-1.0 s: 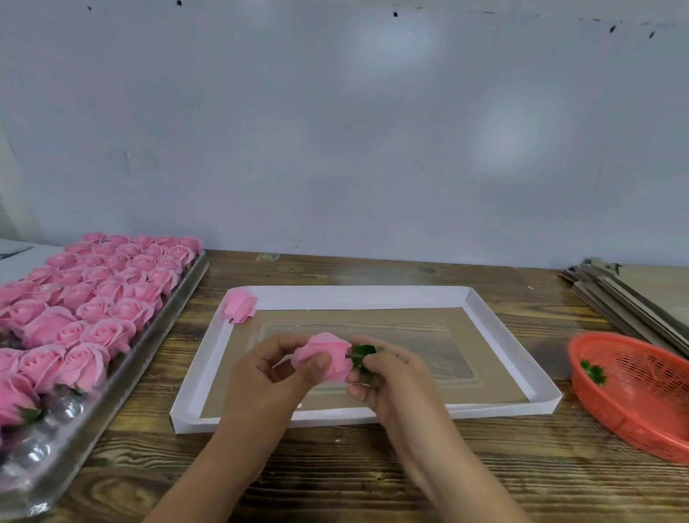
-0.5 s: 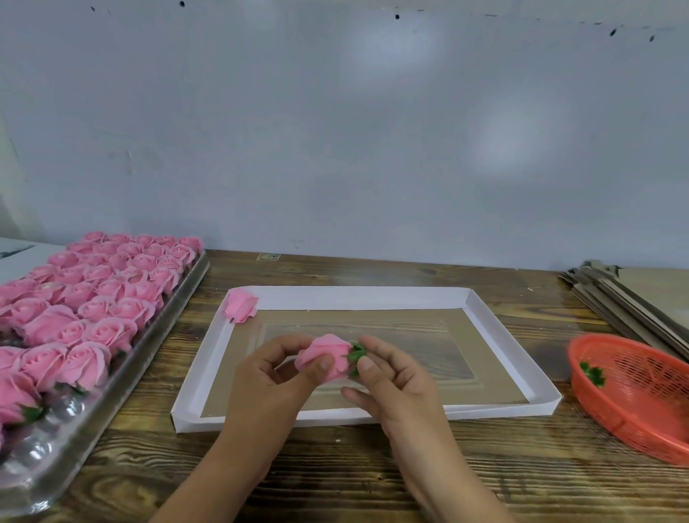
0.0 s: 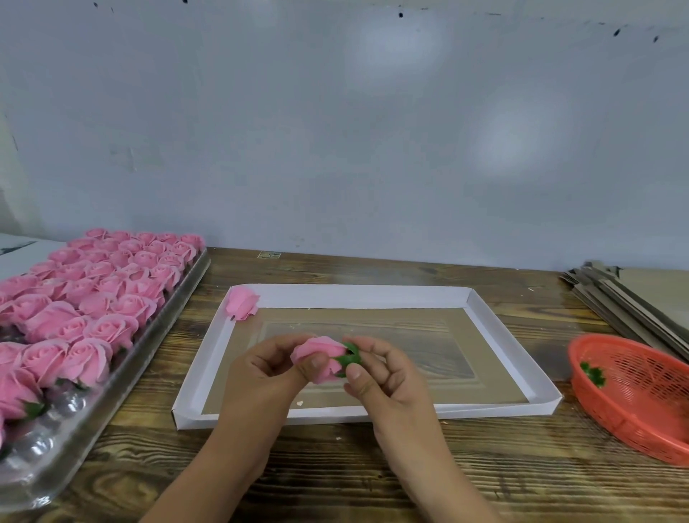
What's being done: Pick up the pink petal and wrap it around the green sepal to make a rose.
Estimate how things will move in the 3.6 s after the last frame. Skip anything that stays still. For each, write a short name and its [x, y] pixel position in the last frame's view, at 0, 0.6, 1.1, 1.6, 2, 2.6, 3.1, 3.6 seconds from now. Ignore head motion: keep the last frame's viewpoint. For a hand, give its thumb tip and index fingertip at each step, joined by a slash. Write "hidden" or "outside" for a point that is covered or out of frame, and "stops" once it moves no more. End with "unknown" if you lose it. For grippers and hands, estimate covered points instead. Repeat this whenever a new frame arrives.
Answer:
pink rose with green sepal: [322, 357] [330, 367] [335, 352] [308, 367] [312, 367] [338, 372] [334, 370] [333, 366]
left hand: [326, 357]/[326, 338] [337, 370]/[340, 352] [371, 387]/[332, 314] [344, 354]/[351, 349] [356, 353]/[357, 354] [349, 356]/[347, 315] [373, 401]/[358, 327] [376, 384]/[368, 339]
right hand: [348, 370]/[348, 344] [343, 377]/[346, 353] [334, 376]/[352, 358] [309, 402]/[316, 374] [314, 406]/[321, 366] [314, 396]/[315, 364] [317, 391]/[315, 363] [319, 394]/[315, 370]

